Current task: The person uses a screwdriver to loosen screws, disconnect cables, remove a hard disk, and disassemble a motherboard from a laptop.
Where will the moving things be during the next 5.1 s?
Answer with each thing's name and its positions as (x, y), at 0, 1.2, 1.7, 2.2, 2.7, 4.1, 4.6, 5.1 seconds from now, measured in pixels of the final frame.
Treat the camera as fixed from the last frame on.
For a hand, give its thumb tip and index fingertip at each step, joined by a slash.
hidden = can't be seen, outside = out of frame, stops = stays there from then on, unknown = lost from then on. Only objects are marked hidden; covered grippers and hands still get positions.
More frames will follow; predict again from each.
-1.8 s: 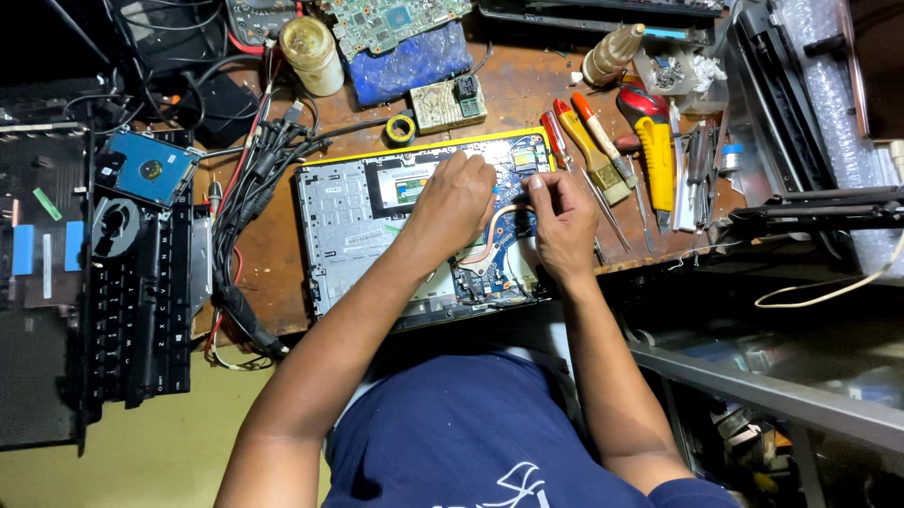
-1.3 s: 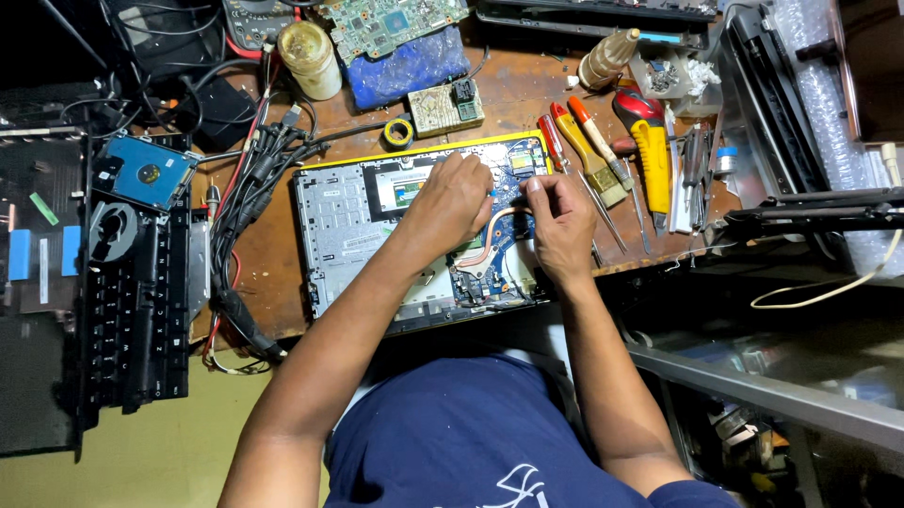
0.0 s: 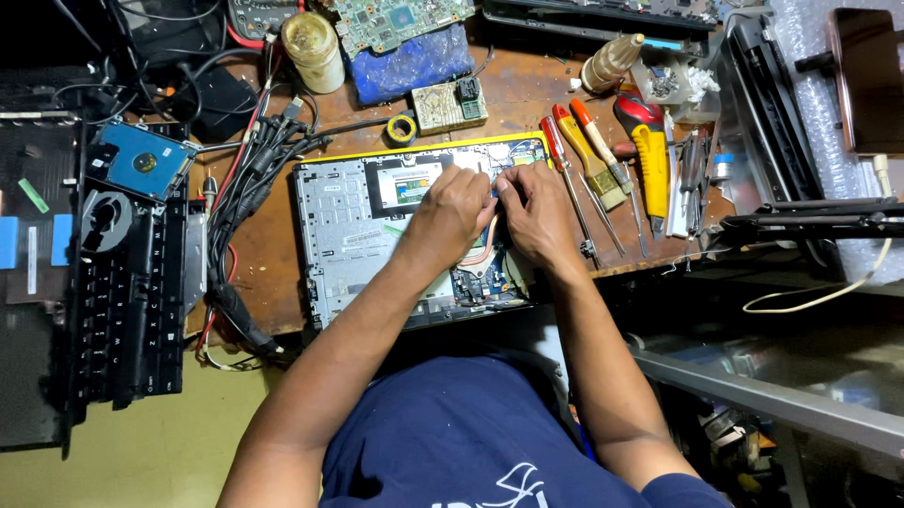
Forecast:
left hand: (493, 200)/(479, 207) (491, 202)/(490, 205) (491, 195)/(491, 202) (495, 196)/(489, 204) (489, 191)/(491, 202) (486, 203)/(487, 197) (485, 202)/(484, 196) (472, 192)/(471, 186)

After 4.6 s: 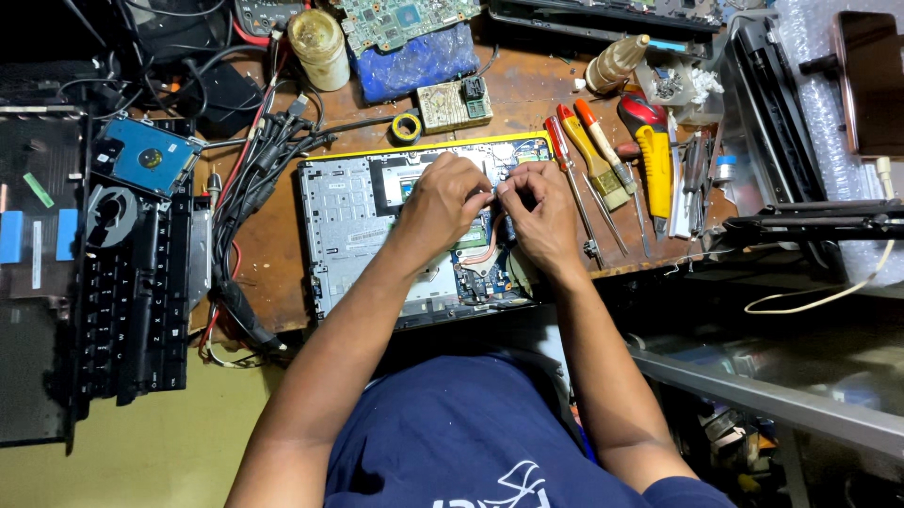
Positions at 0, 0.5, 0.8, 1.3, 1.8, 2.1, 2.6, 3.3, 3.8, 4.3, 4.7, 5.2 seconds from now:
left hand: (489, 199)/(488, 193) (476, 189)/(475, 184) (455, 174)/(448, 171) (475, 170)/(467, 171) (473, 174)/(472, 175) (478, 182)/(477, 179) (484, 187)/(480, 183) (484, 186)/(479, 183) (481, 180)/(478, 181) (480, 180)/(478, 181) (480, 180)/(476, 180) (483, 190)/(491, 178)
right hand: (499, 188)/(504, 195) (504, 184)/(508, 191) (493, 188)/(499, 191) (474, 194)/(474, 202) (527, 184)/(525, 183) (561, 166)/(565, 166) (539, 160)/(545, 162) (537, 158)/(539, 167) (544, 154)/(549, 169) (541, 155)/(548, 168) (544, 164)/(548, 175) (534, 137)/(532, 137)

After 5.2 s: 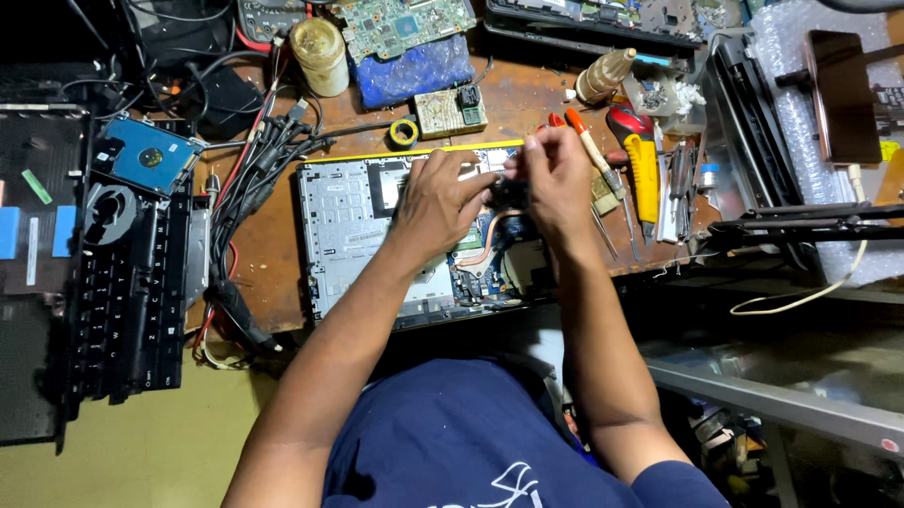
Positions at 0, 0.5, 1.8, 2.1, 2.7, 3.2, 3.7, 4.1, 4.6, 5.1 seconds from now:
red-handled screwdriver: (573, 151) (573, 151) (573, 151) (573, 151) (573, 151) (573, 151) (573, 151) (562, 172) (618, 156) (489, 256)
left hand: (481, 194)/(488, 183) (457, 181)/(467, 153) (460, 176)/(466, 168) (464, 176)/(460, 174) (467, 165)/(467, 146) (469, 150)/(466, 126) (467, 241)/(468, 225) (449, 240)/(451, 227) (431, 239)/(449, 225) (439, 267)/(453, 258)
right hand: (530, 144)/(529, 144) (517, 159)/(519, 150) (524, 155)/(530, 155) (531, 120)/(532, 131) (556, 155)/(558, 154) (482, 312)/(488, 298) (538, 257)/(538, 260) (573, 222)/(581, 216) (594, 213)/(591, 198) (485, 254)/(494, 249)

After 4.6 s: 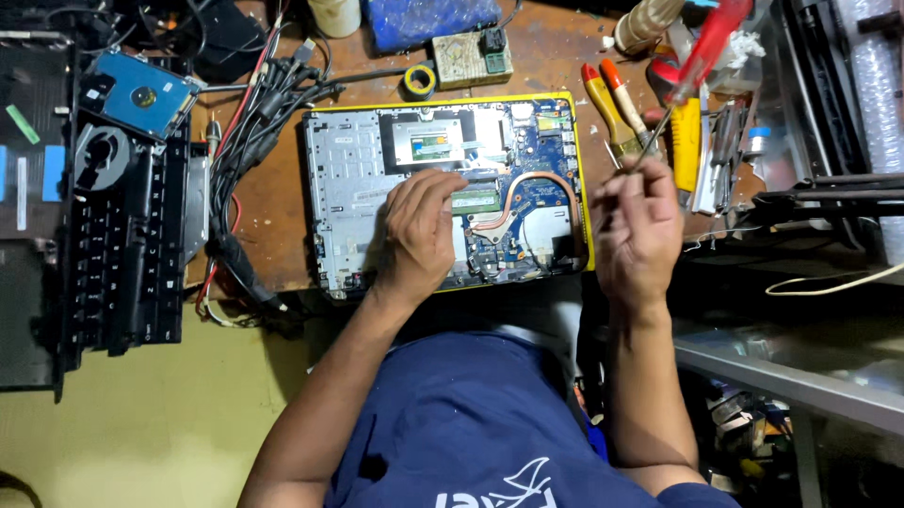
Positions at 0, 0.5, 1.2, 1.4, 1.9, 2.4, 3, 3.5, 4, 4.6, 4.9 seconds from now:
red-handled screwdriver: (686, 87) (552, 199) (475, 215) (475, 207) (507, 194) (515, 211) (503, 188) (516, 182) (513, 199) (526, 194) (555, 182)
left hand: (444, 202)/(464, 186) (451, 232)/(467, 223) (474, 233)/(480, 225) (476, 227)/(480, 226) (486, 225)/(492, 211) (486, 217)/(485, 224) (485, 220)/(467, 212) (449, 212)/(454, 215) (451, 216)/(455, 215) (415, 214)/(436, 201) (429, 217)/(440, 207)
right hand: (627, 177)/(625, 160) (503, 219)/(513, 214) (478, 223)/(482, 210) (534, 200)/(510, 174) (574, 157)/(518, 188) (554, 177)/(513, 194) (484, 206)/(480, 205) (478, 214)/(471, 206) (476, 217)/(473, 214) (484, 213)/(474, 209) (505, 207)/(490, 198)

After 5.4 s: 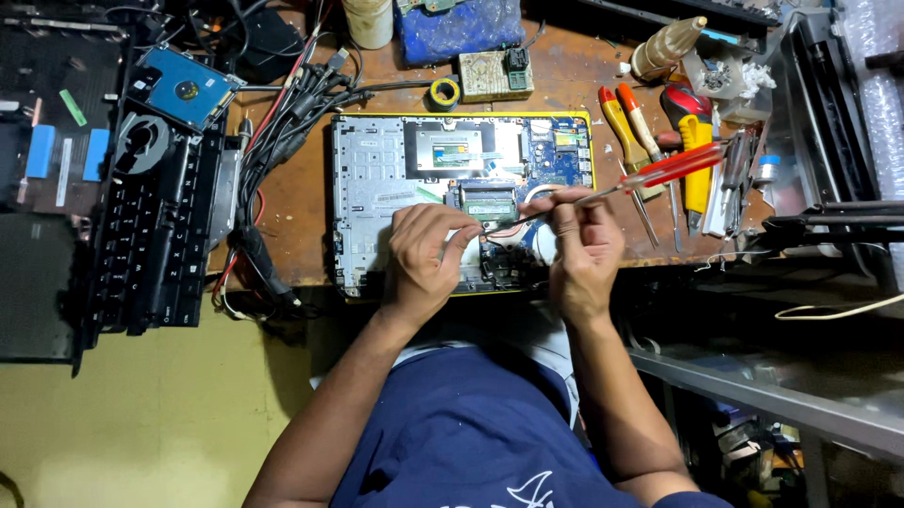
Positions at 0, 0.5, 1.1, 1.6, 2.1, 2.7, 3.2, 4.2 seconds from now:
red-handled screwdriver: (627, 183) (697, 118) (618, 149) stops
blue laptop motherboard with copper heat pipe: (521, 193) (521, 193) (521, 193) (521, 193) (521, 193) (565, 190) (565, 198) (598, 194)
left hand: (482, 227)/(479, 228) (455, 213)/(466, 204) (450, 209)/(454, 198) (452, 212)/(460, 199) (461, 218)/(468, 202) (461, 215)/(472, 187) (468, 204)/(454, 165) (490, 184)/(474, 166)
right hand: (562, 204)/(557, 200) (647, 178)/(632, 163) (618, 194)/(620, 178) (609, 196)/(617, 185) (574, 217)/(586, 198) (576, 219)/(588, 193) (569, 216)/(588, 192) (565, 215)/(591, 194)

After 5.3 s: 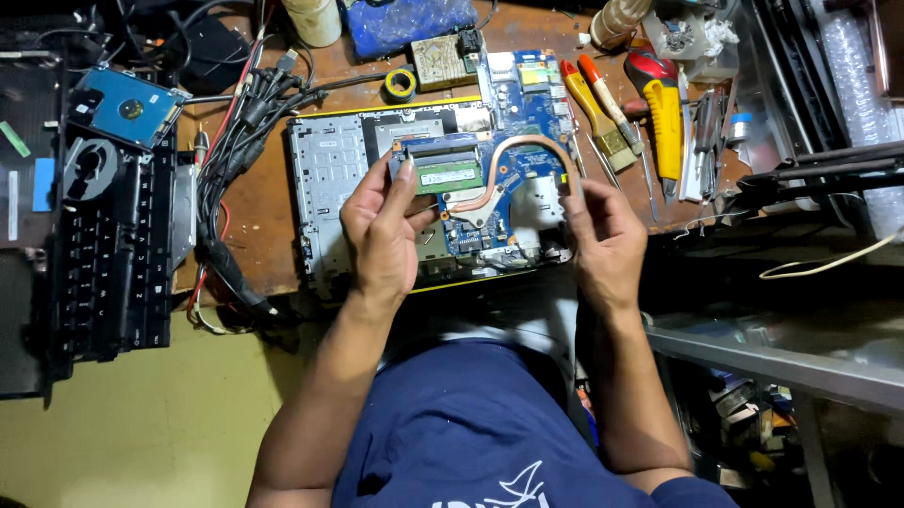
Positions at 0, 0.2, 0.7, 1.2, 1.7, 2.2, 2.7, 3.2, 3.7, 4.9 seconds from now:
blue laptop motherboard with copper heat pipe: (500, 165) (531, 170) (608, 200) (668, 181) (654, 157) (656, 153) (647, 146) (644, 144) (665, 143) (627, 169)
left hand: (412, 169)/(407, 146) (428, 172)/(434, 158) (529, 223)/(522, 207) (536, 229)/(540, 214) (464, 157)/(461, 144) (467, 153)/(464, 146) (468, 152)/(466, 152) (465, 153)/(468, 151) (460, 156)/(456, 151) (502, 70)/(521, 54)
right hand: (573, 200)/(574, 182) (691, 229)/(617, 173) (612, 216)/(648, 186) (672, 199)/(710, 171) (653, 173)/(686, 161) (652, 169)/(691, 155) (647, 163)/(684, 144) (644, 164)/(681, 143) (668, 162)/(705, 140) (629, 198)/(660, 168)

